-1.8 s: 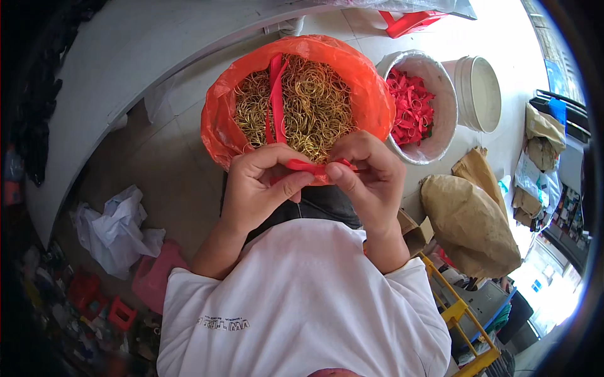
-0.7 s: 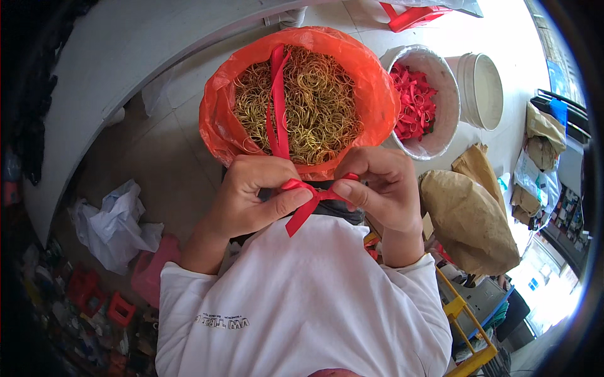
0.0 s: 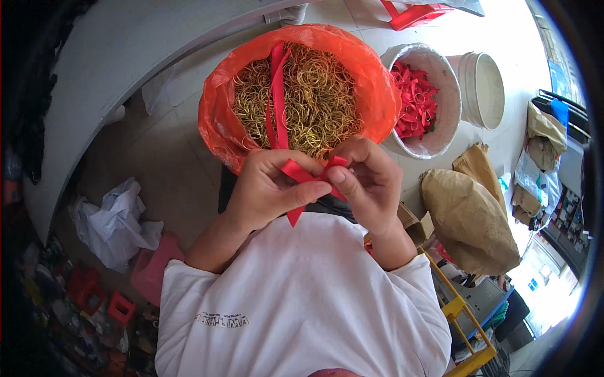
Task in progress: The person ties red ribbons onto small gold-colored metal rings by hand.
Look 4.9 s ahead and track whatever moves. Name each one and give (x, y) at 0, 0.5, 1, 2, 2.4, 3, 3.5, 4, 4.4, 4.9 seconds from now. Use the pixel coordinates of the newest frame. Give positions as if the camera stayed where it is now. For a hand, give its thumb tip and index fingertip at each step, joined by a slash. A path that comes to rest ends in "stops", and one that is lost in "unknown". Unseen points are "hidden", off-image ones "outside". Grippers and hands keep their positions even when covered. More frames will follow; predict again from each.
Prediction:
red ribbon: (319, 177) (323, 209) hidden hidden hidden hidden hidden hidden hidden hidden
red ribbon: hidden hidden (275, 119) (310, 192) (306, 145) (331, 142) (314, 127) (321, 141) (314, 172) (316, 156)
left hand: (323, 183)/(323, 172) (315, 202)/(298, 213) (273, 88)/(266, 84) (248, 152)/(257, 146) (292, 144)/(300, 136) (314, 155)/(326, 144) (298, 155)/(305, 123) (291, 147)/(295, 121) (310, 169)/(310, 151) (314, 163)/(311, 151)
right hand: (328, 172)/(338, 169) (331, 210)/(334, 202) (443, 128)/(447, 128) (403, 236)/(403, 223) (308, 161)/(316, 154) (348, 128)/(362, 131) (313, 151)/(326, 123) (316, 162)/(316, 140) (319, 170)/(322, 156) (322, 160)/(325, 154)

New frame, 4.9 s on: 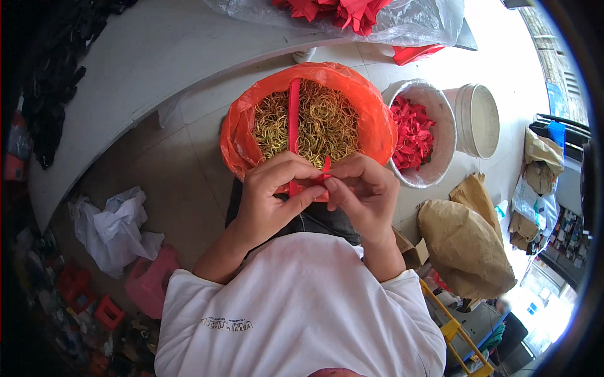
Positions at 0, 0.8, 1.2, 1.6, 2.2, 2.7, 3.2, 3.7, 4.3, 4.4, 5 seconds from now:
red ribbon: (321, 179) (317, 198) (310, 202) (291, 197) (289, 185) (285, 158) (314, 213) (304, 183) (309, 192) (309, 193) (318, 181)
small gold metal ring: hidden hidden hidden hidden hidden (315, 187) (319, 194) (317, 180) (320, 181) (321, 182) (336, 174)
left hand: (319, 186)/(317, 175) (309, 177)/(312, 166) (314, 213)/(316, 198) (297, 199)/(291, 191) (293, 187)/(292, 180) (286, 160)/(288, 152) (315, 208)/(322, 201) (307, 185)/(305, 172) (309, 199)/(311, 181) (309, 193)/(312, 175) (302, 184)/(303, 173)
right hand: (326, 183)/(329, 178) (334, 217)/(334, 209) (330, 194)/(326, 183) (311, 153)/(313, 149) (316, 154)/(320, 149) (325, 188)/(326, 187) (324, 169)/(323, 168) (325, 194)/(324, 185) (320, 194)/(327, 186) (320, 193)/(327, 186) (332, 187)/(340, 181)

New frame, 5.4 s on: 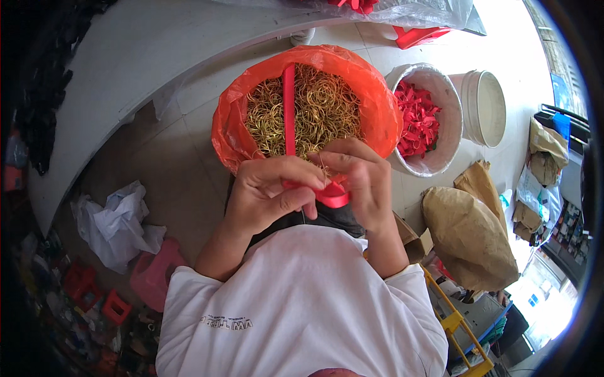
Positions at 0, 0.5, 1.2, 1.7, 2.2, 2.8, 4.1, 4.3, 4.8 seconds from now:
red ribbon: (328, 191) (318, 179) (317, 184) (310, 188) (315, 184) (321, 180) hidden hidden hidden
left hand: (310, 192)/(317, 182) (312, 184)/(308, 181) (305, 185)/(307, 176) (305, 189)/(298, 194) (313, 191)/(309, 182) (316, 184)/(316, 177) (291, 116)/(279, 114) (295, 121)/(282, 119) (292, 134)/(277, 126)
right hand: (337, 169)/(327, 154) (323, 181)/(338, 175) (327, 176)/(329, 175) (319, 186)/(327, 181) (327, 179)/(328, 182) (325, 186)/(334, 176) (422, 139)/(424, 138) (379, 133)/(383, 131) (327, 140)/(329, 135)

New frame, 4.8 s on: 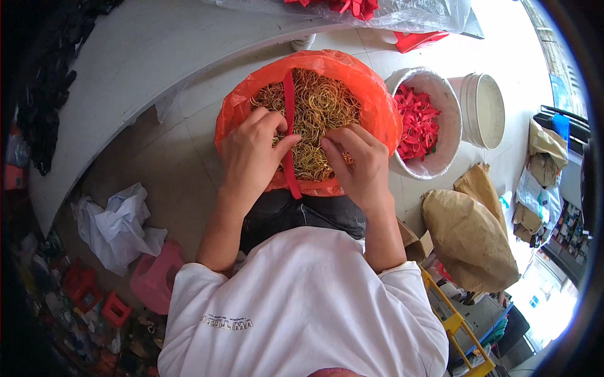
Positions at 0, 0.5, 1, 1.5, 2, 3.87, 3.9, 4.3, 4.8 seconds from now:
red ribbon: hidden hidden (292, 122) (290, 129) (275, 126) (323, 170) (323, 170) (340, 153) (332, 149)
left hand: (295, 137)/(280, 130) (287, 137)/(278, 133) (288, 135)/(283, 133) (287, 121)/(282, 105) (277, 107)/(272, 113) (319, 157)/(318, 146) (322, 155)/(320, 142) (316, 168)/(332, 149) (306, 161)/(313, 134)
right hand: (329, 143)/(331, 138) (315, 141)/(321, 137) (306, 126)/(302, 126) (314, 132)/(308, 132) (315, 128)/(318, 117) (329, 146)/(340, 143) (330, 145)/(341, 142) (388, 121)/(401, 123) (327, 168)/(329, 149)

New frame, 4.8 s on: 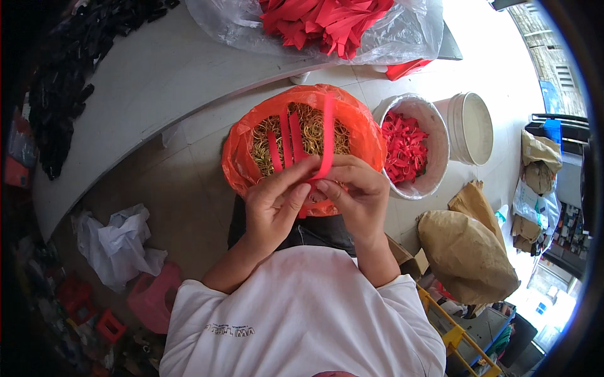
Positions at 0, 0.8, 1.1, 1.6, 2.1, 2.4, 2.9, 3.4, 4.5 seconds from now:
red ribbon: (323, 170) (318, 203) (323, 227) (321, 213) (304, 220) (300, 208) (312, 187) (314, 203) (314, 217)
small gold metal ring: hidden hidden hidden hidden hidden hidden hidden (331, 202) (325, 215)
left hand: (302, 180)/(307, 157) (311, 208)/(313, 198) (313, 216)/(316, 212) (317, 218)/(323, 205) (312, 219)/(309, 212) (309, 212)/(306, 205) (317, 189)/(319, 180) (316, 205)/(320, 198) (319, 224)/(320, 211)
right hand: (319, 186)/(321, 170) (323, 209)/(322, 202) (329, 218)/(325, 208) (329, 201)/(328, 197) (328, 210)/(327, 203) (338, 173)/(343, 170) (333, 184)/(338, 180) (337, 196)/(335, 196) (323, 225)/(329, 219)

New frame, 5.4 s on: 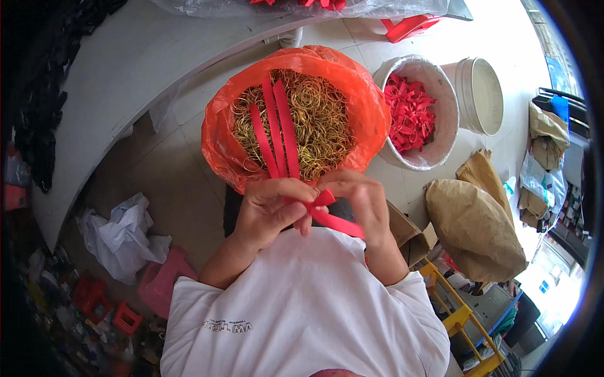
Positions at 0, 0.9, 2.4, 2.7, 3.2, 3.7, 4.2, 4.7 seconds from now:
red ribbon: (316, 205) (320, 192) (325, 198) (324, 196) (318, 213) (320, 195) (316, 193) (325, 197)
left hand: (307, 210)/(313, 201) (311, 190)/(313, 182) (318, 206)/(319, 196) (317, 199)/(312, 193) (312, 210)/(303, 217) (316, 196)/(312, 183) (305, 183)/(308, 171) (313, 200)/(317, 189)
right hand: (337, 193)/(323, 183) (330, 194)/(339, 192) (333, 190)/(336, 186) (332, 187)/(329, 191) (330, 207)/(335, 207) (322, 202)/(329, 199) (321, 197)/(332, 193) (336, 193)/(336, 193)

